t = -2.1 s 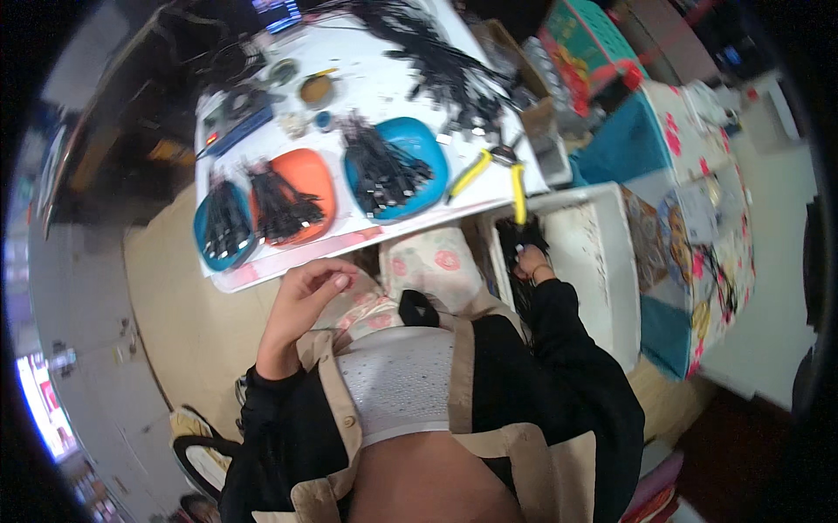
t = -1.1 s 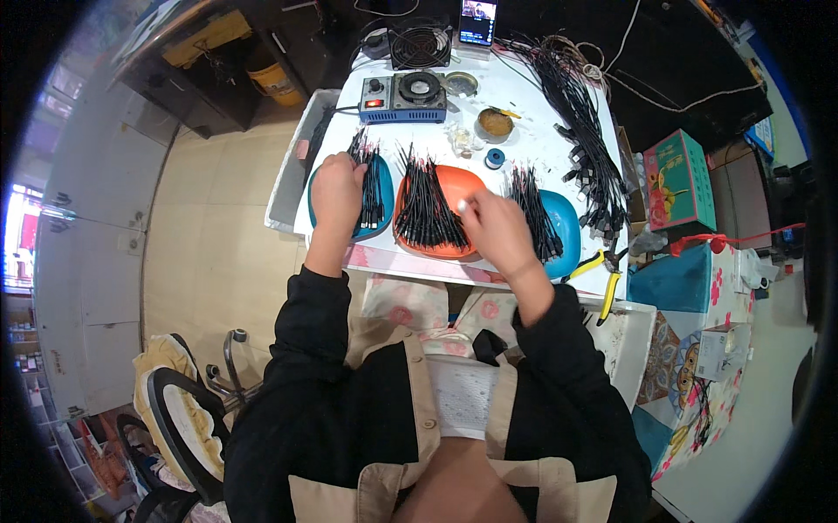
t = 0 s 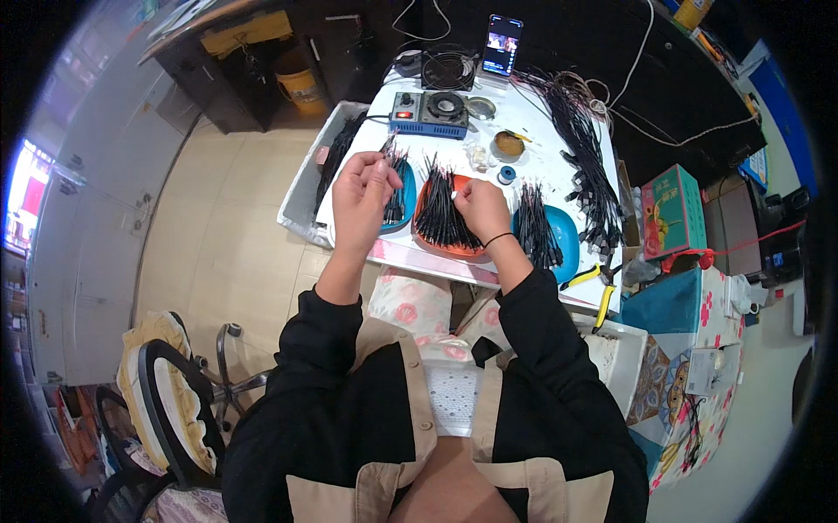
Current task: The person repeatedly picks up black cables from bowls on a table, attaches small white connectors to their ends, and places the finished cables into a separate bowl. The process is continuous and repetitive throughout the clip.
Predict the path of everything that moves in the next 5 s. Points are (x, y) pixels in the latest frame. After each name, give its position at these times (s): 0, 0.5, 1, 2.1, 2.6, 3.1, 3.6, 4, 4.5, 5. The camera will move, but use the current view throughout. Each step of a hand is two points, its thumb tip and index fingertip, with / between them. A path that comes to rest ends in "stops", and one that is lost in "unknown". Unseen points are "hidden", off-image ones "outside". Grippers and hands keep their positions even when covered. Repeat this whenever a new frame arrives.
short black cable: (385, 160) (418, 234) (459, 277) (458, 281) (446, 322) (475, 311) (507, 252) (501, 325) (493, 307) (480, 265)
short black cable: (453, 194) (458, 231) (461, 277) (460, 280) (451, 318) (479, 310) (510, 251) (504, 324) (495, 307) (481, 264)
left hand: (384, 162)/(389, 162) (418, 195)/(424, 195) (471, 233)/(479, 226) (475, 257)/(485, 251) (466, 291)/(480, 291) (478, 313)/(489, 302) (508, 248)/(514, 245) (501, 325)/(511, 315) (493, 311)/(501, 309) (484, 268)/(490, 267)
right hand: (457, 196)/(463, 199) (467, 217)/(465, 210) (475, 252)/(482, 247) (499, 259)/(502, 244) (494, 288)/(492, 274) (502, 299)/(501, 283) (524, 241)/(522, 229) (522, 312)/(514, 300) (505, 297)/(491, 279) (546, 232)/(549, 228)

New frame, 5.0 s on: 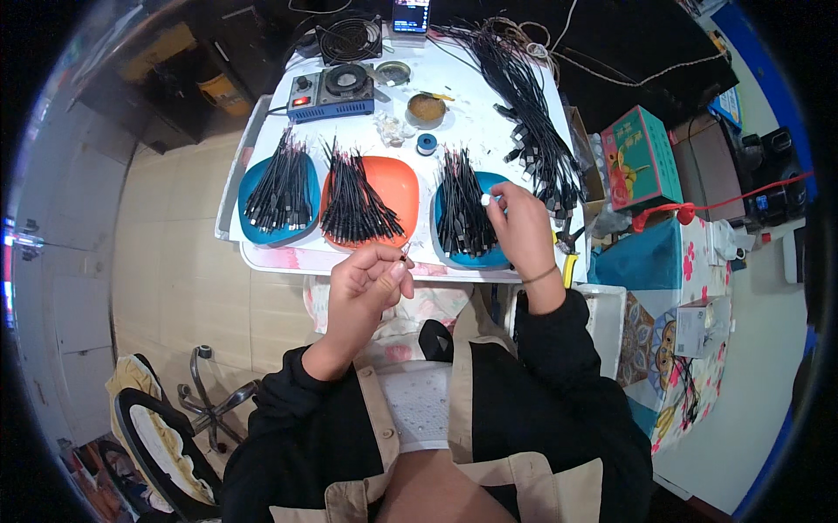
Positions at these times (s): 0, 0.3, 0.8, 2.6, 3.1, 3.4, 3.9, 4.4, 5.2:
short black cable: (397, 263) (400, 269) (382, 305) (426, 291) (402, 296) (399, 303) (404, 307) (278, 299) hidden
short black cable: (398, 261) (401, 268) (384, 304) (427, 290) (402, 296) (399, 303) (404, 307) (278, 299) hidden
short black cable: hidden (483, 194) (495, 182) (430, 288) (402, 296) (399, 303) (404, 307) (278, 299) hidden
long black USB cable: hidden hidden hidden hidden (528, 103) (528, 108) (592, 66) (388, 360) (324, 394)
left hand: (401, 267)/(411, 263) (402, 273)/(414, 270) (389, 280)/(402, 273) (428, 298)/(440, 295) (413, 278)/(428, 280) (412, 285)/(425, 288) (413, 270)/(430, 275) (247, 247)/(268, 252) (291, 291)/(304, 274)
right hand: (483, 204)/(487, 198) (488, 202)/(492, 203) (494, 184)/(498, 182) (460, 244)/(450, 237) (530, 106)/(533, 108) (529, 110)/(536, 108) (610, 36)/(617, 45) (375, 342)/(377, 336) (345, 296)/(348, 278)

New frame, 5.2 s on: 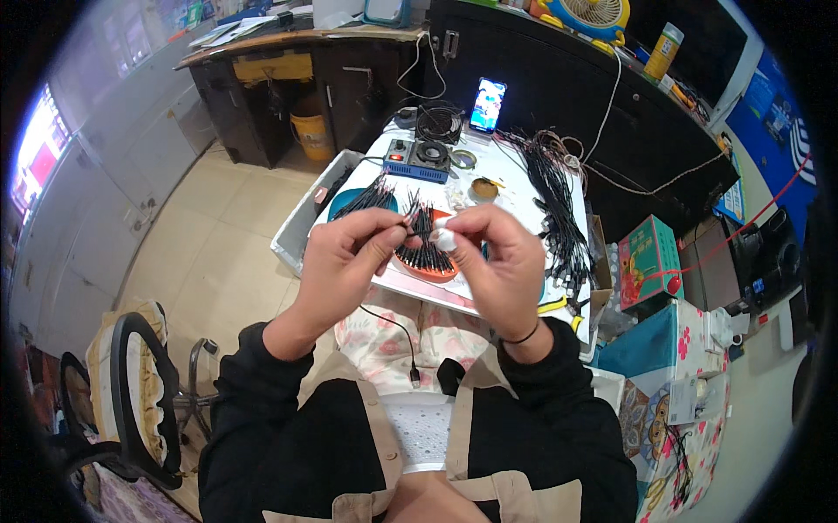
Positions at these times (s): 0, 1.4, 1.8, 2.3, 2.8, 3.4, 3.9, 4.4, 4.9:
long black USB cable: (390, 320) (421, 347) (424, 342) (421, 339) (420, 343) (415, 350) (448, 313) (441, 315) (443, 324)
left hand: (401, 236)/(409, 233) (436, 295)/(448, 298) (440, 301)/(454, 305) (437, 304)/(450, 308) (438, 300)/(451, 300) (441, 311)/(451, 315) (444, 320)/(452, 307) (441, 319)/(447, 310) (432, 328)/(443, 314)
right hand: (442, 238)/(448, 228) (459, 286)/(444, 277) (460, 282)/(442, 273) (447, 293)/(445, 266) (453, 293)/(455, 285) (482, 308)/(475, 288) (476, 313)/(473, 300) (473, 321)/(471, 305) (465, 324)/(462, 310)

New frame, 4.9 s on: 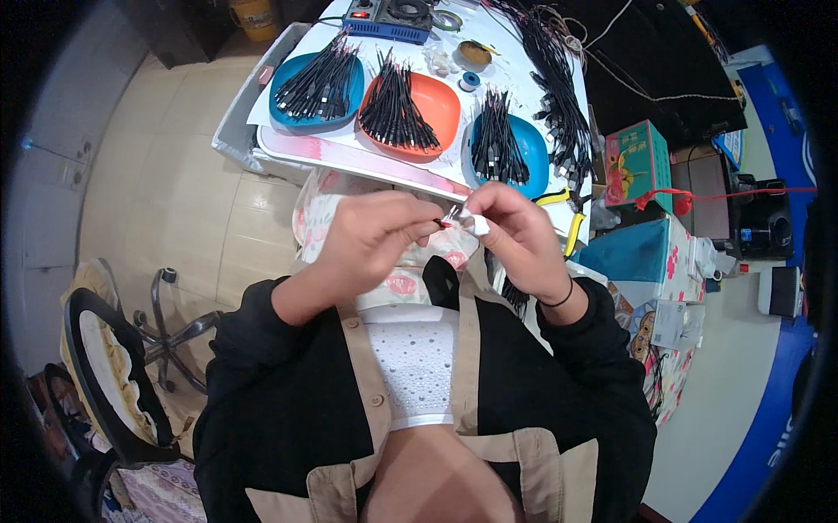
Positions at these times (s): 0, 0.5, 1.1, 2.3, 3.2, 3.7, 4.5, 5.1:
long black USB cable: (437, 225) (439, 245) (427, 268) (451, 263) (463, 174) (379, 128) (350, 119) (320, 114)
left hand: (423, 231)/(438, 211) (431, 245)/(443, 239) (423, 245)/(442, 238) (446, 262)/(458, 254) (482, 143)/(485, 141) (468, 52)/(471, 51) (405, 9)/(402, 6) (381, 8)/(384, 5)
right hand: (469, 226)/(463, 205) (469, 234)/(468, 229) (482, 252)/(472, 238) (476, 264)/(475, 249) (521, 202)/(528, 156) (491, 221)/(488, 200) (489, 217)/(485, 201) (479, 219)/(472, 206)

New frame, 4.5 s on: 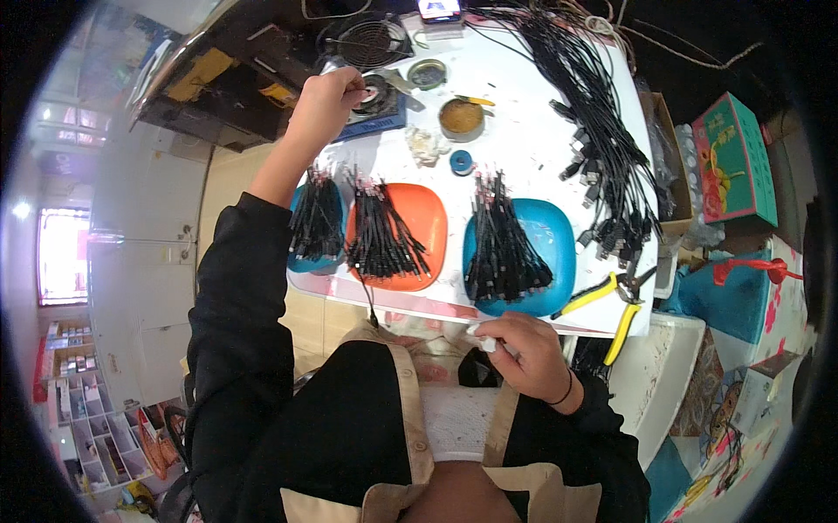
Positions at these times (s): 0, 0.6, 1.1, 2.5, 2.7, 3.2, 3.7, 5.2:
long black USB cable: (356, 242) (340, 230) (340, 232) (655, 445) (600, 396) hidden hidden hidden
left hand: (365, 95)/(361, 91) (353, 94)/(355, 87) (351, 91)/(353, 85) (454, 342)/(468, 317) (451, 343)/(464, 329) (363, 10)/outside outside (323, 186)/(317, 188)
right hand: (491, 344)/(481, 332) (482, 345)/(470, 335) (484, 350)/(473, 335) (645, 459)/(647, 451) (603, 383)/(600, 391) (575, 361)/(580, 361) (574, 369)/(579, 361) (403, 204)/(417, 203)

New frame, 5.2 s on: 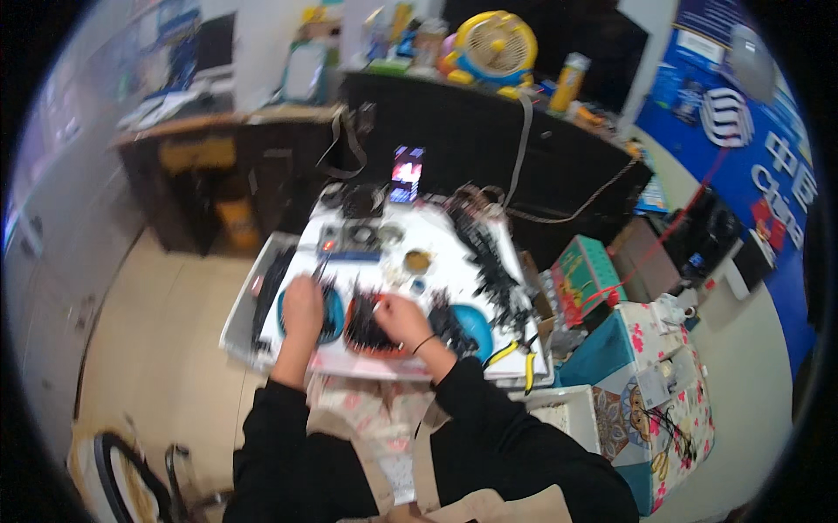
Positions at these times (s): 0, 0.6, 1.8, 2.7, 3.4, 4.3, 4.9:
short black cable: (318, 275) (362, 332) (403, 361) (419, 410) (433, 383) (405, 375) (421, 381)
short black cable: (377, 309) (401, 358) (406, 360) (421, 409) (435, 383) (411, 374) (423, 381)
short black cable: hidden hidden hidden hidden hidden (456, 325) (436, 376)
left hand: (318, 286)/(312, 287) (362, 324)/(373, 323) (406, 359)/(415, 356) (426, 375)/(439, 394) (432, 389)/(436, 381) (409, 346)/(421, 345) (421, 357)/(432, 352)
right hand: (380, 307)/(384, 311) (401, 358)/(403, 352) (427, 363)/(428, 352) (438, 372)/(436, 364) (440, 367)/(427, 361) (457, 327)/(462, 325) (441, 375)/(443, 370)

